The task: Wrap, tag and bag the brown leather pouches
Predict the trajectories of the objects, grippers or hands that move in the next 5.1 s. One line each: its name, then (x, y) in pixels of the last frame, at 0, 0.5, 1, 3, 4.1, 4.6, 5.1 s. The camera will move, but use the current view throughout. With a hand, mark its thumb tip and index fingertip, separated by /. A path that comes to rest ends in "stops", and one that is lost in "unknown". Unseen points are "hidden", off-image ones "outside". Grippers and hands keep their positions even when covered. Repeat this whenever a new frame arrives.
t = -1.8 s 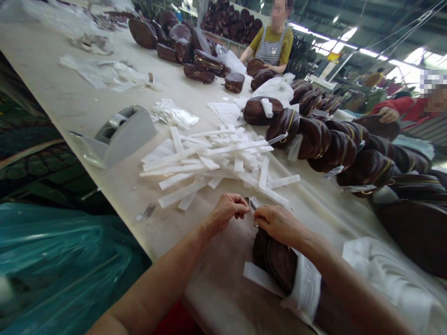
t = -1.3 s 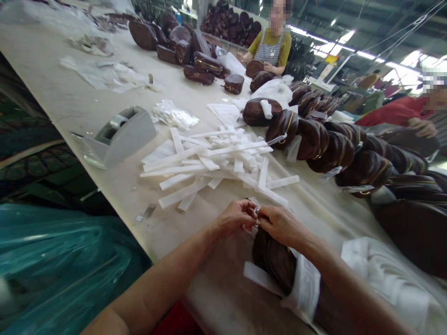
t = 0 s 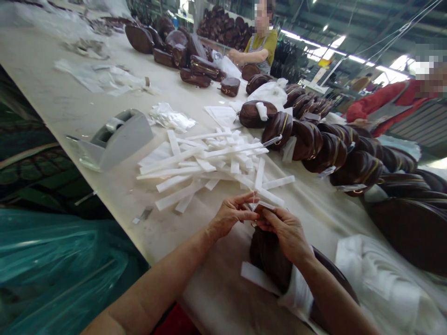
brown leather pouch with white wrap: (297, 277) (298, 271) (302, 267) hidden hidden hidden hidden
brown leather pouch: (410, 233) (410, 233) (410, 233) (410, 233) outside outside (296, 288)
left hand: (258, 214)/(257, 195) (246, 199)/(248, 189) (251, 204)/(248, 195) unknown
right hand: (261, 209)/(256, 210) (253, 202)/(251, 209) (245, 211)/(248, 207) unknown

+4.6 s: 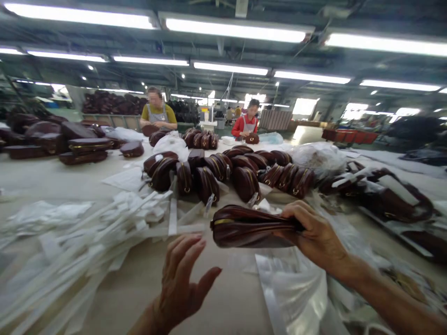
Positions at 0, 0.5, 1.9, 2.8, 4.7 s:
brown leather pouch: (255, 228) (219, 302) (207, 304) (206, 302) hidden
left hand: (214, 263)/(206, 244) (199, 321)/(201, 306) (206, 303)/(209, 290) (196, 303)/(198, 291) unknown
right hand: (276, 221)/(282, 224) (225, 318)/(218, 296) (224, 301)/(211, 289) (232, 230)/(240, 227) outside/(387, 330)

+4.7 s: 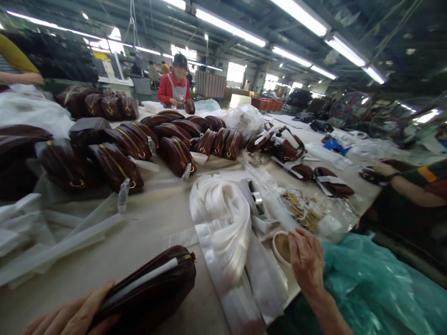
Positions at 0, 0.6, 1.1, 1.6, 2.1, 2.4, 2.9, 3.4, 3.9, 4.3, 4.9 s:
brown leather pouch: hidden hidden (123, 311) (119, 323) outside (115, 329) (137, 316) (106, 295) (140, 274) (140, 277) (144, 277)
narrow white foam strip: hidden hidden (115, 298) (114, 301) (119, 299) (117, 299) (131, 296) (78, 228) hidden hidden hidden
wide white wrapping strip: hidden hidden (230, 193) (194, 215) outside outside (127, 328) outside (131, 293) (136, 284) (137, 284)
right hand: (286, 240)/(283, 234) (237, 195)/(240, 194) (227, 183)/(230, 180) (192, 188)/(186, 188) (100, 267)/(108, 258) (111, 270)/(124, 262) (134, 268)/(133, 268) (120, 315)/(122, 317) outside (164, 247)/(154, 238) (127, 245)/(126, 251)

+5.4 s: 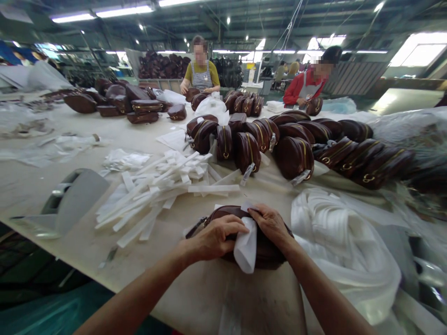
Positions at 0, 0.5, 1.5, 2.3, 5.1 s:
brown leather pouch: (246, 238) (246, 237) (246, 236) (250, 228) hidden
left hand: (240, 241)/(252, 236) (252, 252)/(252, 250) (241, 282)/(253, 235) (243, 245)/(252, 234) unknown
right hand: (249, 210)/(245, 214) (250, 214)/(246, 217) (268, 257)/(248, 233) (261, 250)/(249, 232) unknown

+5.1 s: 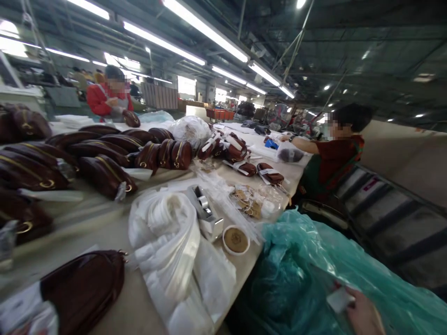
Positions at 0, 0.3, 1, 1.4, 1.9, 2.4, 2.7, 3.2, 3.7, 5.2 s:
brown leather pouch: hidden outside (18, 330) outside outside outside outside (29, 327) outside (14, 329)
wide white wrapping strip: hidden outside outside outside outside outside outside (25, 332) outside outside

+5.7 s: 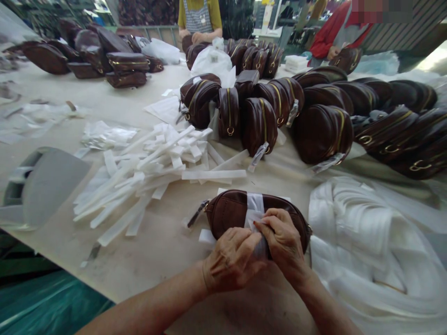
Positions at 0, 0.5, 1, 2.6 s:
right hand: (258, 220)/(258, 229) (259, 218)/(263, 229) outside outside

